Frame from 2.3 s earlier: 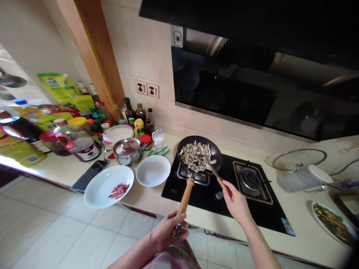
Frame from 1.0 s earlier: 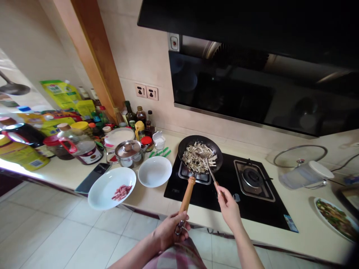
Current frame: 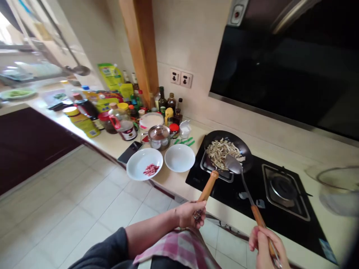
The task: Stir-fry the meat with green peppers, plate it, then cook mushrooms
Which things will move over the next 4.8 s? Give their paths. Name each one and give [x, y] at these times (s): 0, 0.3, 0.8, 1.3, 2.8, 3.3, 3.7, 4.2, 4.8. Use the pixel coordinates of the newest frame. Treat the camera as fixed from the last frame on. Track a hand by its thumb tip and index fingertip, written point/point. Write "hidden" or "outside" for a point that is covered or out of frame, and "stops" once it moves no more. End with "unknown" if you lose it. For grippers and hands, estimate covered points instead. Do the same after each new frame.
metal spatula with wooden handle: [248, 196] [246, 199] [247, 167] [254, 153] [249, 151] [258, 183] [271, 150] [256, 157] [257, 167]
left hand: [207, 200]/[206, 212] [207, 197]/[207, 210] [212, 198]/[211, 202] [211, 196]/[210, 200] [210, 196]/[208, 199] [211, 196]/[208, 199] [209, 195]/[207, 197] stops
right hand: [262, 234]/[260, 231] [255, 247]/[252, 235] [254, 181]/[248, 176] [271, 148]/[266, 151] [253, 160]/[248, 156] [270, 204]/[256, 196] [280, 152]/[278, 151] [271, 162]/[267, 160] [266, 177]/[263, 173]

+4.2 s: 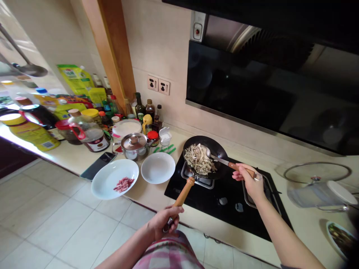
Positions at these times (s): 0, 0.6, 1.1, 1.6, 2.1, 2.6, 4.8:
metal spatula with wooden handle: [228, 163] [230, 172] [231, 171] [232, 173] [226, 172] [224, 178] [213, 182]
left hand: [183, 207]/[181, 210] [183, 208]/[180, 211] [184, 208]/[182, 211] [183, 207]/[182, 211] [184, 209]/[183, 213] [183, 208]/[183, 212] [169, 213]/[173, 221]
right hand: [240, 167]/[237, 165] [237, 181]/[236, 178] [239, 188]/[238, 183] [238, 182]/[236, 180] [242, 183]/[238, 181] [222, 195]/[218, 188] unknown

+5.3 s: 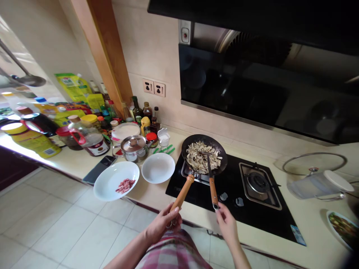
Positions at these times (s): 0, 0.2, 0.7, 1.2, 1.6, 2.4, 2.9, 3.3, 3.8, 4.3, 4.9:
metal spatula with wooden handle: [211, 178] [211, 176] [232, 184] [237, 153] [220, 151] [213, 163] [220, 152] [214, 165] [225, 154] [224, 156] [227, 163]
left hand: [179, 207]/[181, 209] [180, 209]/[182, 207] [182, 210]/[182, 209] [182, 211]/[182, 209] [183, 210]/[183, 208] [183, 214]/[183, 209] stops
right hand: [216, 210]/[215, 203] [218, 202]/[214, 186] [245, 201]/[235, 197] [241, 153]/[239, 153] [224, 158]/[221, 156] [222, 169]/[216, 168] [225, 150]/[223, 150] [228, 179]/[217, 177] [233, 158]/[231, 157] [235, 160]/[233, 158] [235, 171]/[234, 169]

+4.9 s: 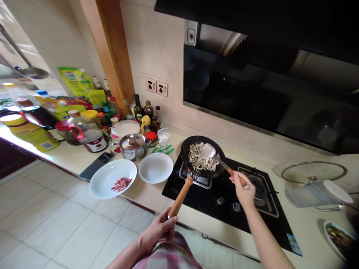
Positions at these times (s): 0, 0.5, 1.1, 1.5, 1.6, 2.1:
metal spatula with wooden handle: [225, 167] [223, 171] [225, 170] [225, 170] [233, 173] [220, 178]
right hand: [233, 175]/[232, 173] [235, 180]/[233, 178] [236, 176]/[234, 175] [240, 181]/[238, 179] [237, 180]/[236, 178] [234, 186]/[231, 185]

